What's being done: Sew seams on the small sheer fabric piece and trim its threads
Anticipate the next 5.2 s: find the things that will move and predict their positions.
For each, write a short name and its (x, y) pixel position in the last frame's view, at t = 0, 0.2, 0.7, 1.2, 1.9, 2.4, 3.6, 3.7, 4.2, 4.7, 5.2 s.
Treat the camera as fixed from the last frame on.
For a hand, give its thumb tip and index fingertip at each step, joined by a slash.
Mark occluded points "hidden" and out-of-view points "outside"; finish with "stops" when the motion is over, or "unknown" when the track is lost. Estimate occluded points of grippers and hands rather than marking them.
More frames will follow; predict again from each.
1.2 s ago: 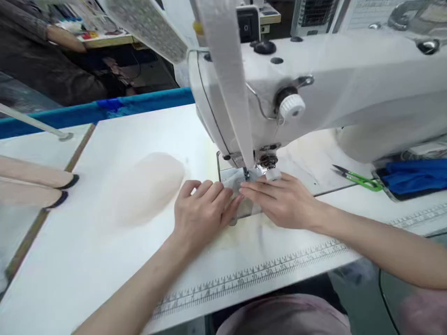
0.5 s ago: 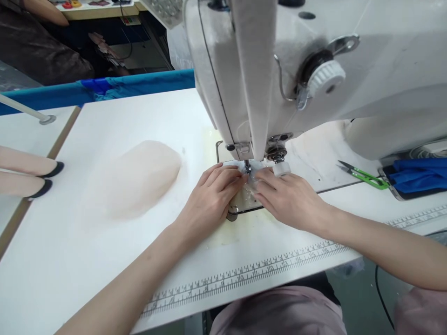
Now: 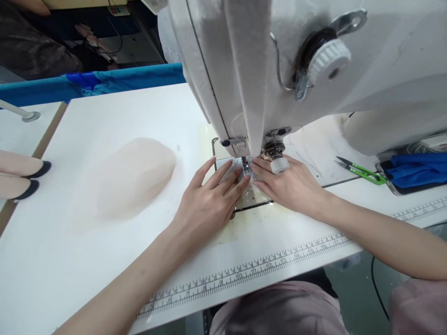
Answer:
sheer pale pink fabric piece: (250, 181) (250, 181) (249, 180) (247, 179) (247, 176) (247, 177) (246, 177) (246, 176) (246, 173) (246, 172) (250, 179)
left hand: (237, 191)/(251, 178) (236, 191)/(251, 178) (236, 192)/(254, 179) (235, 195)/(251, 179) (236, 194)/(252, 177) (237, 191)/(248, 175) (238, 189)/(246, 172) (238, 188)/(246, 170) (238, 186)/(244, 167) (238, 183)/(245, 164) (242, 192)/(248, 174)
right hand: (255, 181)/(255, 174) (255, 180)/(255, 173) (257, 181)/(255, 174) (267, 187)/(252, 186) (269, 185)/(252, 184) (267, 182)/(254, 181) (270, 179)/(256, 180) (269, 178)/(255, 179) (265, 178)/(252, 176) (268, 174)/(254, 170) (260, 187)/(251, 188)

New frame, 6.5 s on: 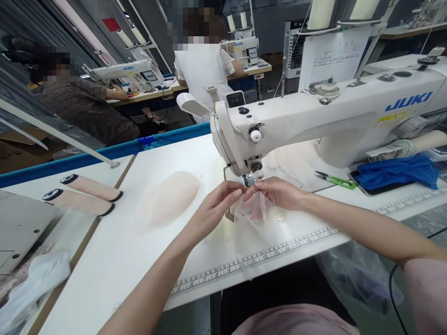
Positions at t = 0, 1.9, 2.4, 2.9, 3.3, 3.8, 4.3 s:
sheer pale pink fabric piece: hidden hidden (298, 162) (297, 177) (279, 251) (255, 242) (258, 219)
right hand: (254, 185)/(245, 200) (273, 208)/(253, 197) (316, 167)/(309, 170) (309, 197)/(304, 201) (272, 246)/(306, 249) (240, 223)/(262, 226) (253, 202)/(253, 204)

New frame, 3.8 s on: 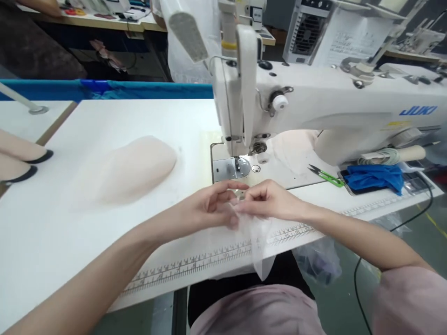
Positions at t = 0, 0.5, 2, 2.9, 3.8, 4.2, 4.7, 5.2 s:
sheer pale pink fabric piece: (248, 234) (249, 209) (242, 204) (243, 207) (245, 210) (245, 211) stops
left hand: (240, 215)/(250, 188) (243, 191)/(235, 190) (233, 188)/(231, 192) (237, 190)/(233, 194) (235, 191)/(238, 191) (236, 193)/(240, 193) (236, 193)/(240, 192) (235, 197)/(234, 203)
right hand: (234, 213)/(258, 218) (246, 189)/(245, 191) (246, 191)/(239, 183) (246, 190)/(238, 189) (252, 192)/(249, 200) (251, 193)/(247, 198) (250, 191)/(246, 193) (242, 191)/(242, 196)

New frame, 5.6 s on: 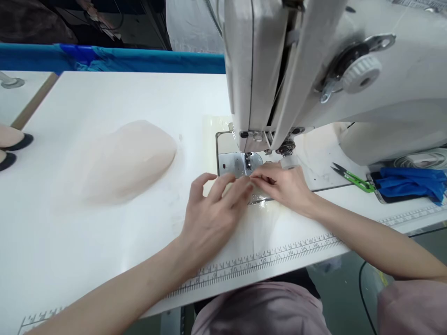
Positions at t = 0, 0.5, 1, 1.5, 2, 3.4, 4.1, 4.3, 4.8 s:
sheer pale pink fabric piece: (257, 205) (255, 197) (255, 190) (253, 187) (254, 186) (255, 190) (254, 188) (254, 180) (253, 173)
left hand: (244, 194)/(252, 188) (248, 194)/(256, 179) (250, 193)/(255, 175) (249, 192)/(254, 176) (249, 189)/(254, 174) (250, 192)/(251, 198) (245, 206)/(257, 194) (244, 198)/(255, 186) (243, 183)/(255, 174)
right hand: (255, 176)/(251, 182) (259, 183)/(256, 175) (260, 178)/(259, 173) (260, 179)/(260, 175) (263, 176)/(261, 171) (270, 186)/(264, 189) (269, 191)/(261, 196) (268, 183)/(259, 186) (264, 171)/(256, 174)

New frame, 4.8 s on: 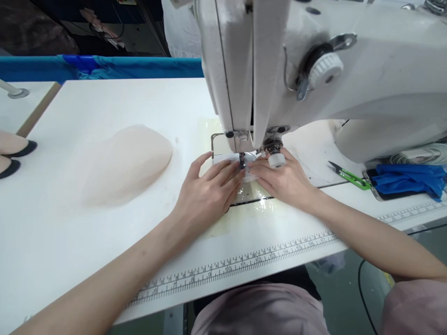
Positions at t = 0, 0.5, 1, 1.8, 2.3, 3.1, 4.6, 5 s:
left hand: (238, 184)/(249, 174) (235, 177)/(240, 173) (245, 181)/(242, 187) (238, 184)/(247, 177) (236, 178)/(244, 174) (235, 175)/(244, 170) (244, 193)/(248, 174) (246, 192)/(248, 173)

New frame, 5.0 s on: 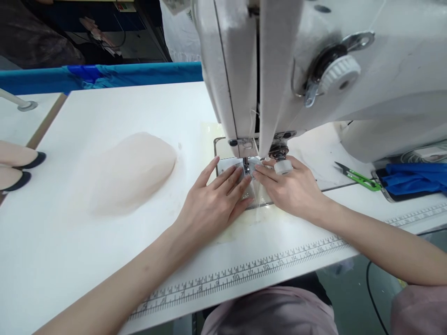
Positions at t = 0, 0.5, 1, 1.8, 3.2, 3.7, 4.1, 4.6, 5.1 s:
sheer pale pink fabric piece: (251, 183) (251, 181) (248, 187) (254, 175) (252, 183) (253, 187) (253, 187) (252, 183) (251, 182)
left hand: (251, 197)/(253, 177) (251, 197)/(253, 177) (243, 203)/(248, 198) (246, 176)/(249, 171) (244, 181)/(249, 183) (245, 201)/(255, 188) (243, 200)/(254, 186) (243, 193)/(254, 181) (241, 195)/(254, 184)
right hand: (269, 177)/(260, 176) (268, 180)/(256, 177) (257, 212)/(255, 192) (258, 168)/(262, 173) (259, 178)/(258, 181) (268, 194)/(262, 202) (267, 193)/(258, 199) (265, 188)/(257, 194) (263, 188)/(255, 191)

